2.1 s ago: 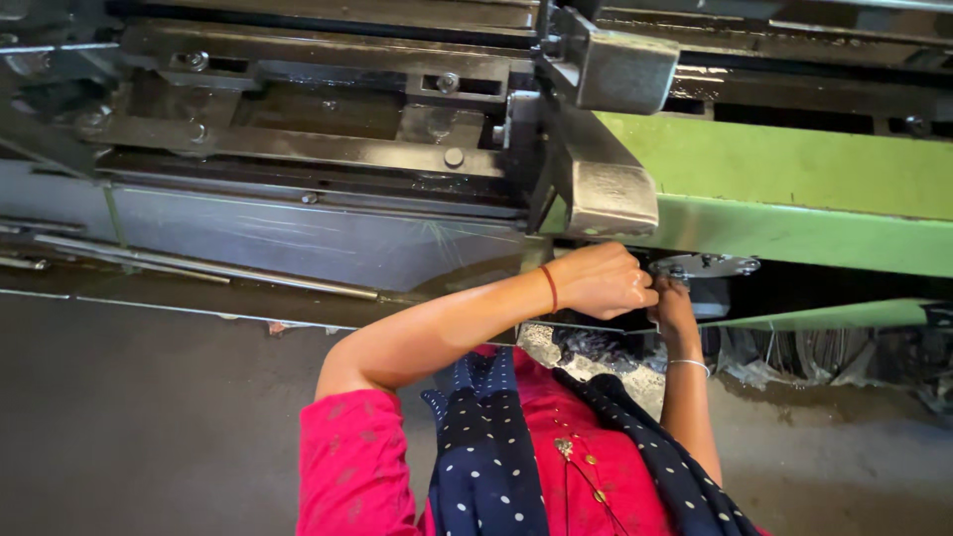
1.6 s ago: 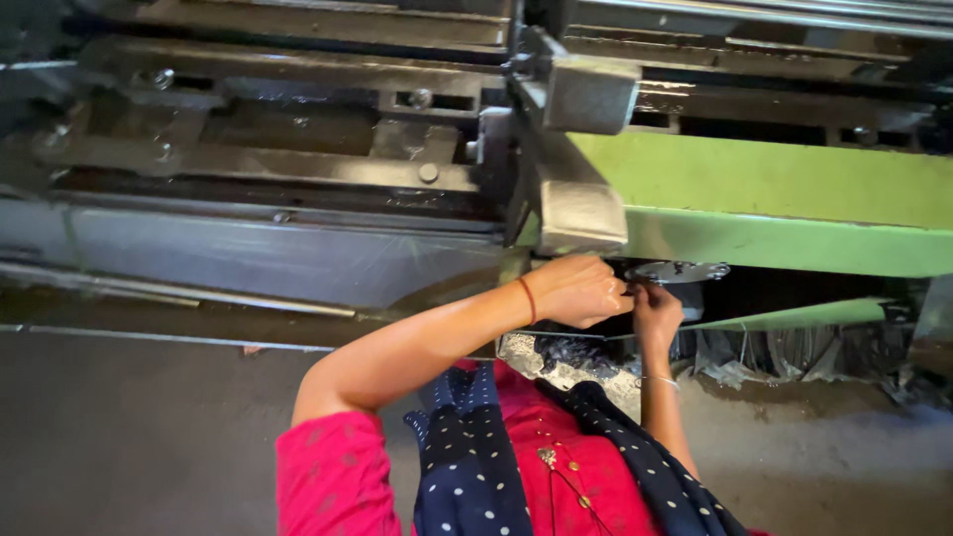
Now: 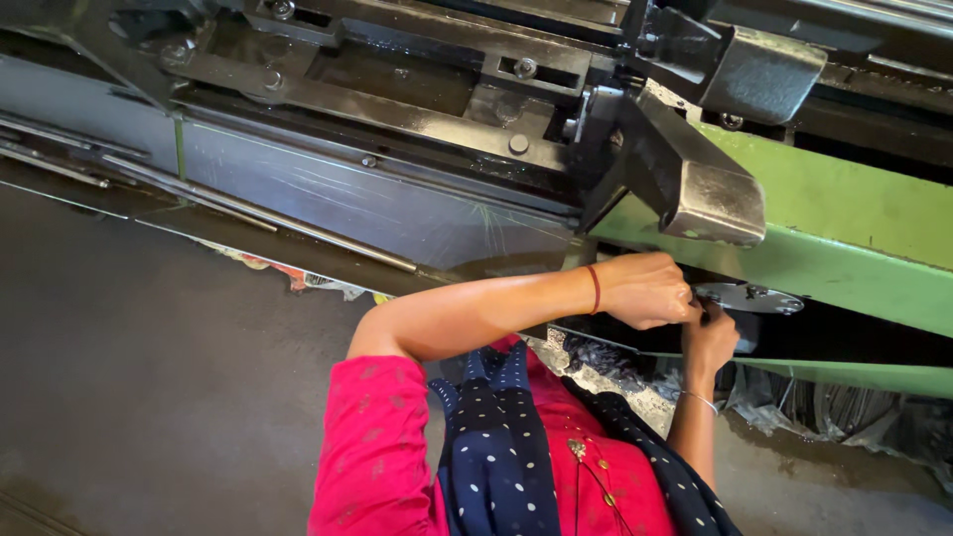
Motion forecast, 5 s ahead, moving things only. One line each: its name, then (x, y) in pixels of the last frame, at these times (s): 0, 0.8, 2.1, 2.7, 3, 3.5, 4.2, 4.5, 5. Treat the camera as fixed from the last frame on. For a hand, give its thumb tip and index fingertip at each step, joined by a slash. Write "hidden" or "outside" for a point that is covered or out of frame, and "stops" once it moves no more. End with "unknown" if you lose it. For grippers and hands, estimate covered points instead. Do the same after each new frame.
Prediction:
small dark metal handle with loop: (706, 310) (696, 304) stops
left hand: (669, 316)/(672, 312) (665, 323)/(662, 317) (666, 343)/(665, 334) (661, 340)/(659, 330) (657, 338)/(652, 327) (656, 344)/(652, 333) (648, 340)/(645, 333) (647, 338)/(643, 330) (687, 388)/(735, 448)

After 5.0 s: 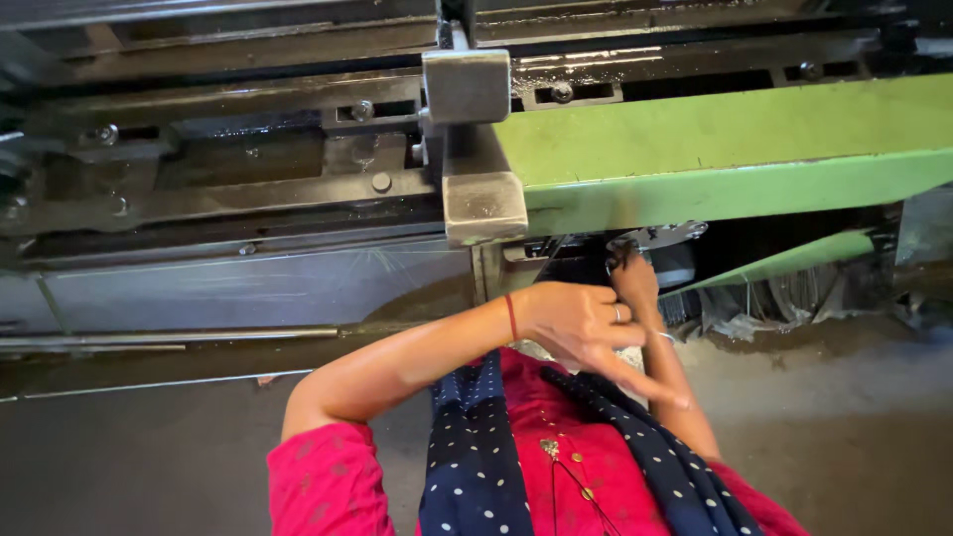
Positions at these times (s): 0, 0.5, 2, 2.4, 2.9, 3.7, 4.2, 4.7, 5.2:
left hand: (614, 342)/(665, 382) (575, 293)/(579, 287) (581, 310)/(586, 305) (585, 310)/(587, 307) (583, 310)/(586, 305) (585, 309)/(586, 304) (593, 303)/(610, 294) (625, 290)/(634, 283) (595, 306)/(627, 319)
right hand: (616, 258)/(623, 253) (612, 259)/(616, 250) (613, 258)/(618, 252) (613, 259)/(617, 252) (613, 258)/(617, 253) (616, 257)/(614, 252) (604, 258)/(611, 254) (604, 263)/(605, 262) (610, 260)/(610, 255)

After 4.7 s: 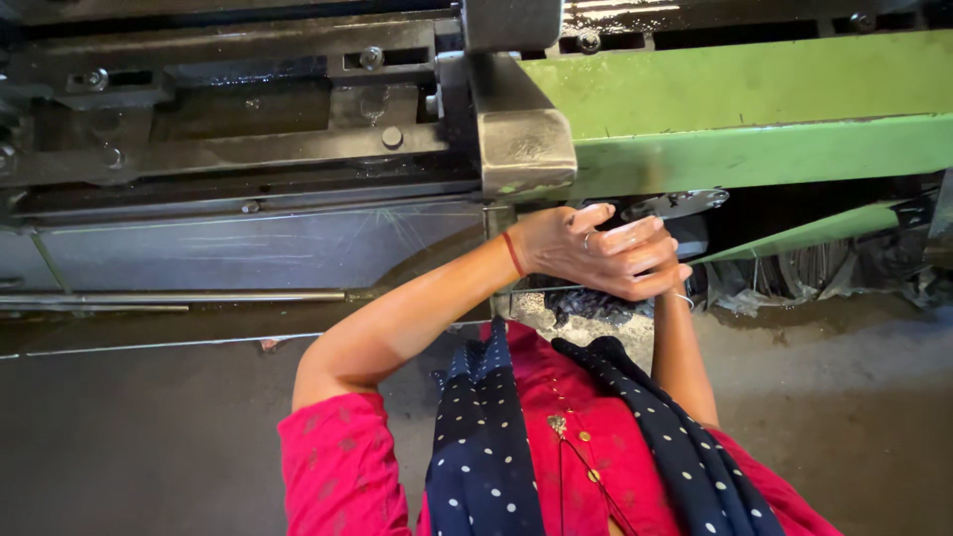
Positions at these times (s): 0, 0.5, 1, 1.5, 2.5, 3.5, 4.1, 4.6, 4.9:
small dark metal handle with loop: (638, 226) (644, 229) (643, 230) (644, 227) (620, 236) (629, 231) (634, 217) (623, 214) (623, 213)
left hand: (659, 267)/(671, 260) (629, 283)/(666, 300) (815, 373)/(898, 414) (781, 422)/(802, 407) (506, 314)/(531, 312) (502, 296)/(499, 293) (599, 276)/(606, 273) (560, 268)/(568, 258) (561, 268)/(562, 264)

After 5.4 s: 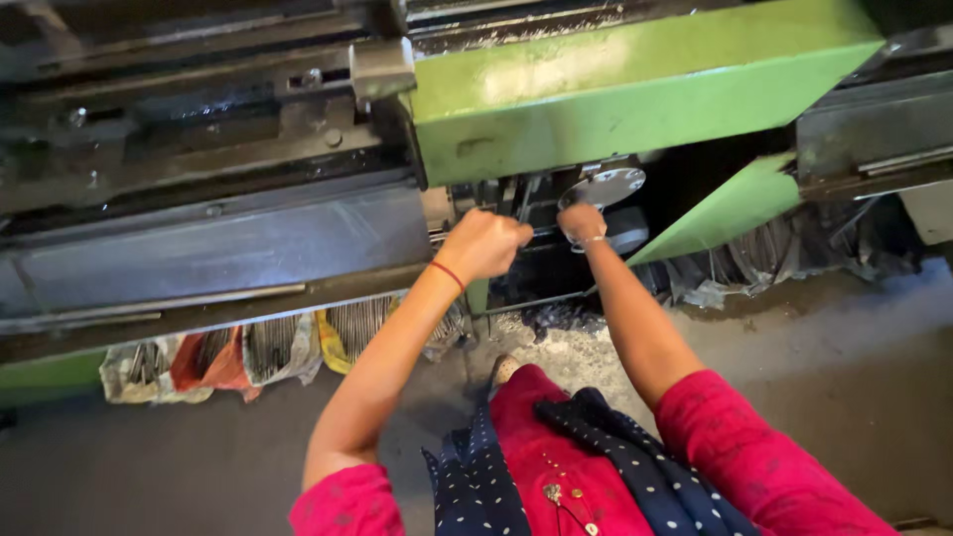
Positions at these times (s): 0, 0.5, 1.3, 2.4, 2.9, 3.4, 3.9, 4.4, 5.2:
small dark metal handle with loop: (570, 207) (584, 204) (584, 218) (576, 220) (575, 223) (572, 226) (584, 223) (577, 229) (585, 221)
left hand: (512, 240)/(516, 237) (516, 222)/(522, 217) (524, 226)/(531, 220) (519, 241)/(530, 234) (523, 240)/(532, 233) (527, 242)/(528, 236) (528, 224)/(531, 215) (539, 237)/(540, 232) (545, 237)/(542, 234)
right hand: (565, 214)/(573, 215) (577, 210)/(581, 211) (580, 228)/(580, 221) (571, 218)/(566, 224) (572, 212)/(568, 229) (570, 217)/(576, 219) (583, 227)/(584, 228) (577, 224)/(572, 235) (582, 234)/(585, 227)

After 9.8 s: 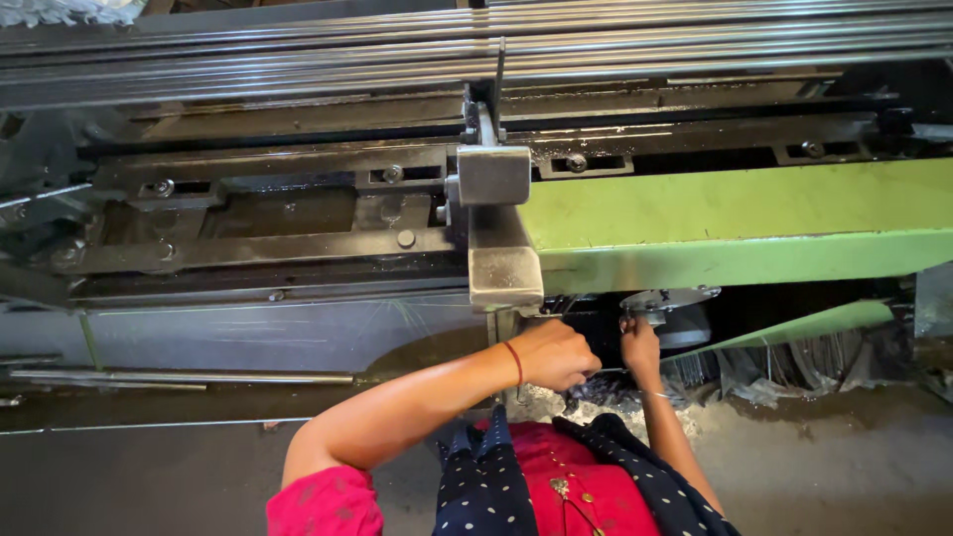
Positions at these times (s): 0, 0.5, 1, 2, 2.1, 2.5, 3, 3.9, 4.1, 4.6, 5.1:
right hand: (628, 309)/(629, 314) (628, 330)/(637, 321) (627, 317)/(632, 310) stops

